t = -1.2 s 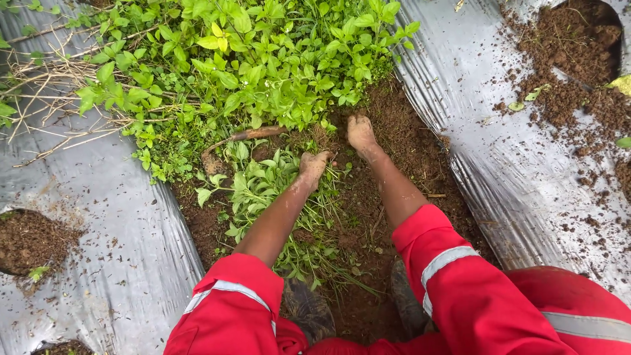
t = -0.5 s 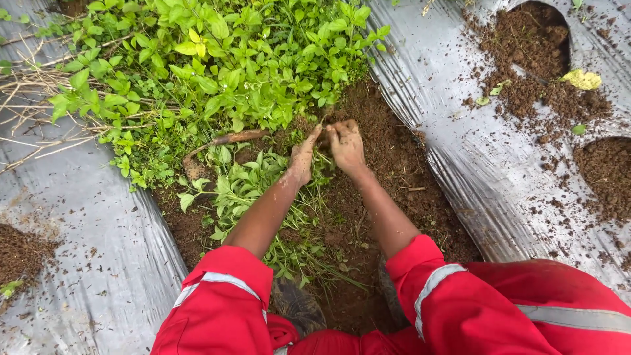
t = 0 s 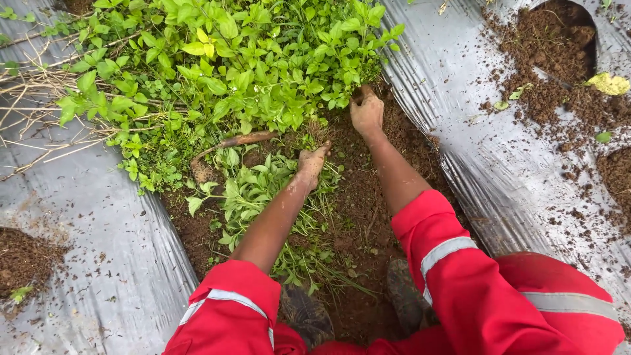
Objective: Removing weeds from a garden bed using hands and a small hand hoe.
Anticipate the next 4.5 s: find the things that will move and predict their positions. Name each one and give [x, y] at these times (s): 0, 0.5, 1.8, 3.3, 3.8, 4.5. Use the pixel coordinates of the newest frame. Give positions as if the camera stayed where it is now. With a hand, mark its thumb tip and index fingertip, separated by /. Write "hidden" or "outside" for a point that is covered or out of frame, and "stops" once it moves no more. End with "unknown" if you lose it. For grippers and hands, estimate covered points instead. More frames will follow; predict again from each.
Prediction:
small hand hoe: [225, 144] [225, 144] [225, 144] [334, 133] [348, 174] [342, 217]
bunch of weeds with roots: [313, 141] [313, 139] [259, 215] [261, 212] [267, 211] [268, 212]
left hand: [328, 144]/[329, 156] [324, 139]/[331, 154] [281, 229]/[260, 237] [279, 221]/[271, 230] [285, 223]/[258, 230] [274, 213]/[264, 233]
right hand: [351, 103]/[357, 93] [349, 112]/[350, 117] [311, 173]/[320, 164] [342, 158]/[346, 168] [339, 202]/[337, 213] [319, 245]/[316, 254]

